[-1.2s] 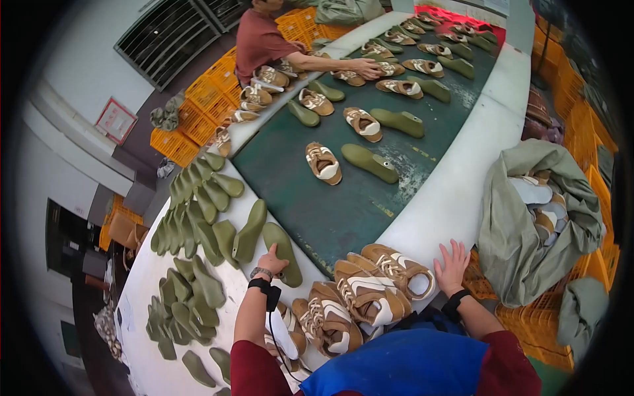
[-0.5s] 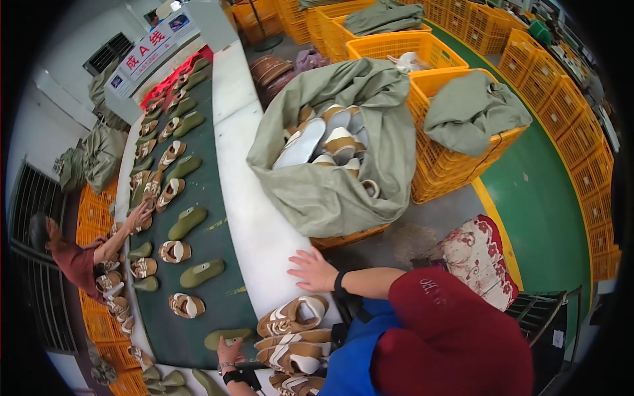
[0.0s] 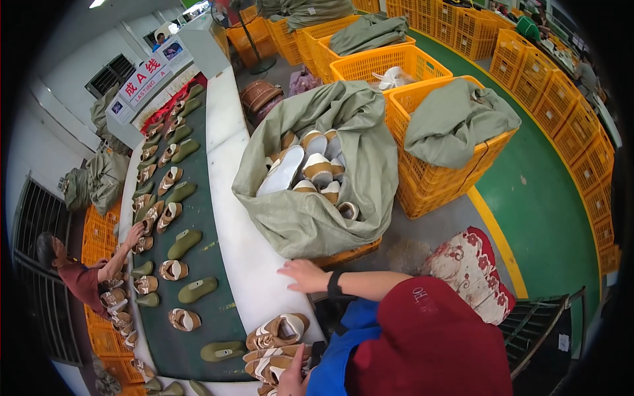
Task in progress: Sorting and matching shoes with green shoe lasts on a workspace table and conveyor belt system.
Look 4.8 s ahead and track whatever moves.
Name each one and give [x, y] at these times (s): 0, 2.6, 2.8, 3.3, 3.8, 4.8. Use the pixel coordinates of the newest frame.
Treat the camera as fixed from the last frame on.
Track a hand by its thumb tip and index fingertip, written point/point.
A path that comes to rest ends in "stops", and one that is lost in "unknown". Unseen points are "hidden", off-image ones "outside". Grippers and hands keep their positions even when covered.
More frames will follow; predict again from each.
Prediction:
green woven sack of shoes: [317, 170] [284, 166] [311, 176] [324, 179] [320, 184] [320, 186]
brown and white sneaker: hidden hidden [301, 218] [301, 218] [301, 218] [304, 232]
brown and white sneaker: hidden hidden hidden [330, 176] [330, 179] [312, 180]
left hand: [314, 371]/[302, 344] [199, 204]/[191, 194] [288, 244]/[270, 227] [283, 251]/[266, 242] [282, 289]/[283, 292] [297, 292]/[299, 293]
right hand: [291, 286]/[279, 271] outside [341, 83]/[334, 82] [388, 95]/[390, 86] [351, 190]/[340, 172] [350, 240]/[344, 233]

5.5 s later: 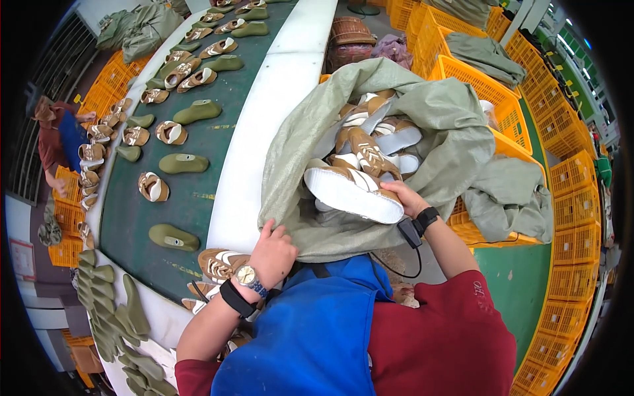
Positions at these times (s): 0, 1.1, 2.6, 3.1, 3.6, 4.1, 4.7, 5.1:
green woven sack of shoes: [374, 158] [371, 141] stops
brown and white sneaker: [354, 192] hidden [144, 382] [154, 269] [142, 244] [135, 239] stops
green shoe last: [136, 307] [136, 307] [136, 307] [136, 307] [136, 307] [136, 307] [132, 292] [135, 292]
left hand: [283, 256]/[285, 256] [217, 333]/[195, 312] outside outside outside outside [241, 392]/outside outside
right hand: [381, 184]/[374, 190] [262, 216]/[255, 211] [170, 355]/[149, 335] [162, 258]/[158, 241] [165, 245]/[165, 243] [200, 202]/[193, 191] [140, 321]/[133, 311] [149, 316]/[149, 313]

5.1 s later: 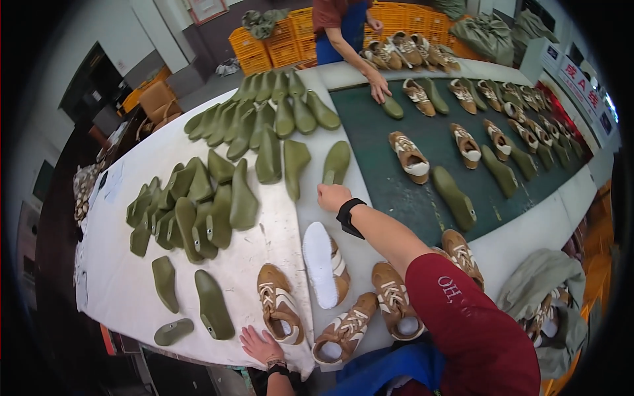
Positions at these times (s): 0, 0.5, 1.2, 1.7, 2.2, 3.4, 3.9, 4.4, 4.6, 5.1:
green shoe last: [336, 166] [335, 182] [324, 149] stops
green shoe last: [243, 196] [243, 196] [243, 196] [243, 196] [235, 201] [385, 204] [392, 205] [404, 216] stops
brown and white sneaker: [417, 280] [417, 280] [417, 280] [417, 280] [417, 280] [417, 280] [417, 280] [417, 280] [383, 260] [398, 259]
right hand: [322, 195]/[322, 193] [346, 215]/[342, 216] [270, 188]/[269, 185] [290, 156]/[288, 141] [244, 204]/[248, 185] [391, 218]/[385, 190] [397, 218]/[391, 192] [369, 276]/[344, 244] [390, 282]/[356, 256] [478, 309]/[471, 244]

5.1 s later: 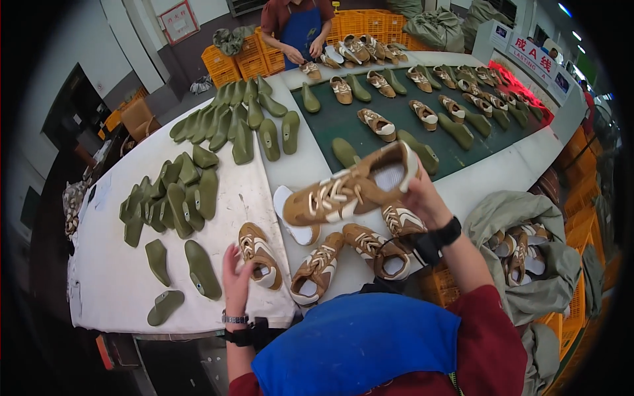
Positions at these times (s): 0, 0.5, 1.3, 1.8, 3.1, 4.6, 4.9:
brown and white sneaker: [352, 188] [338, 236] [339, 243] [358, 228] [322, 137] [334, 141] [334, 141]
brown and white sneaker: [316, 268] [316, 268] [316, 268] [316, 268] [316, 268] [331, 243] [329, 246]
brown and white sneaker: [376, 251] [376, 251] [376, 251] [376, 251] [376, 251] [366, 233] [368, 227]
left hand: [248, 263]/[233, 244] [278, 216]/[282, 214] [287, 226]/[293, 233] [266, 266]/[260, 261] [243, 285]/[229, 283] [323, 263]/[316, 243] [295, 270]/[272, 251]
right hand: [410, 181]/[397, 147] [373, 243]/[368, 222] [370, 208]/[356, 220] [360, 260]/[357, 246] [350, 158]/[337, 153] [383, 263]/[377, 251] [350, 276]/[341, 268]

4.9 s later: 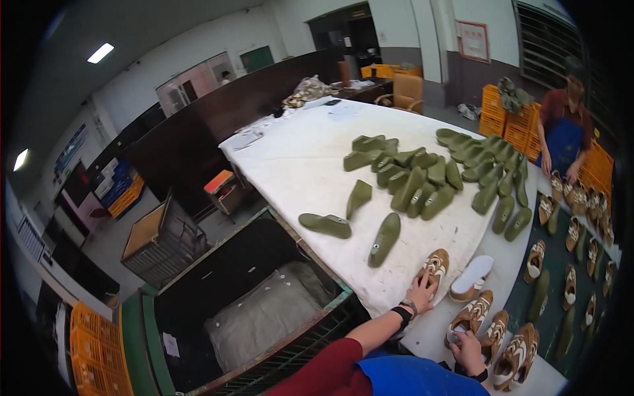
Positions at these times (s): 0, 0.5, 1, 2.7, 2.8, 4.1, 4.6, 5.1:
brown and white sneaker: [430, 277] [423, 268] [457, 259] [486, 259] stops
brown and white sneaker: [470, 318] [470, 314] [484, 310] [480, 296] [481, 296] [484, 303] stops
green shoe last: [384, 240] [384, 240] [384, 240] [396, 242] [402, 247] [441, 273] stops
pair of green shoe lasts: [430, 201] [430, 201] [430, 201] [430, 201] [430, 201] [430, 197] [447, 222] [464, 236]
left hand: [430, 307]/[435, 281] [415, 294]/[417, 285] [464, 300]/[463, 281] [392, 259]/[389, 237] [397, 263]/[395, 241] [427, 214]/[423, 199] [438, 234]/[428, 231] [405, 202]/[394, 187]
right hand: [453, 348]/[456, 337] [452, 333]/[457, 329] [462, 330]/[468, 326] [466, 322]/[471, 316] [466, 323]/[471, 316] [463, 322]/[468, 319] [460, 317]/[465, 314] [460, 315]/[465, 312]

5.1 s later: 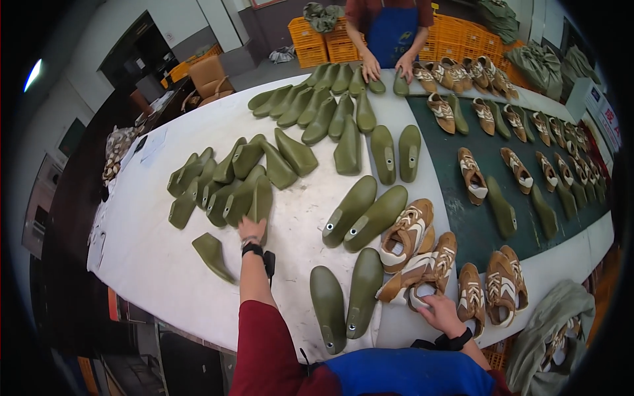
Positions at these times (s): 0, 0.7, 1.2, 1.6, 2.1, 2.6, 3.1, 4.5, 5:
green shoe last: [260, 201] [285, 200] [322, 213] [312, 217] [312, 217] [318, 220] [312, 222] stops
green shoe last: [241, 197] [241, 197] [241, 197] [241, 197] [241, 197] [241, 197] [259, 195] [289, 220] [289, 220]
green shoe last: hidden hidden hidden hidden hidden [217, 190] [217, 190] [243, 215] hidden
left hand: [264, 221]/[242, 212] [295, 220]/[282, 201] [362, 236]/[357, 213] [356, 224]/[340, 221] [284, 147]/[262, 124] [320, 229]/[311, 213] [269, 213]/[261, 214] [249, 238]/[238, 244] [262, 169]/[247, 172]

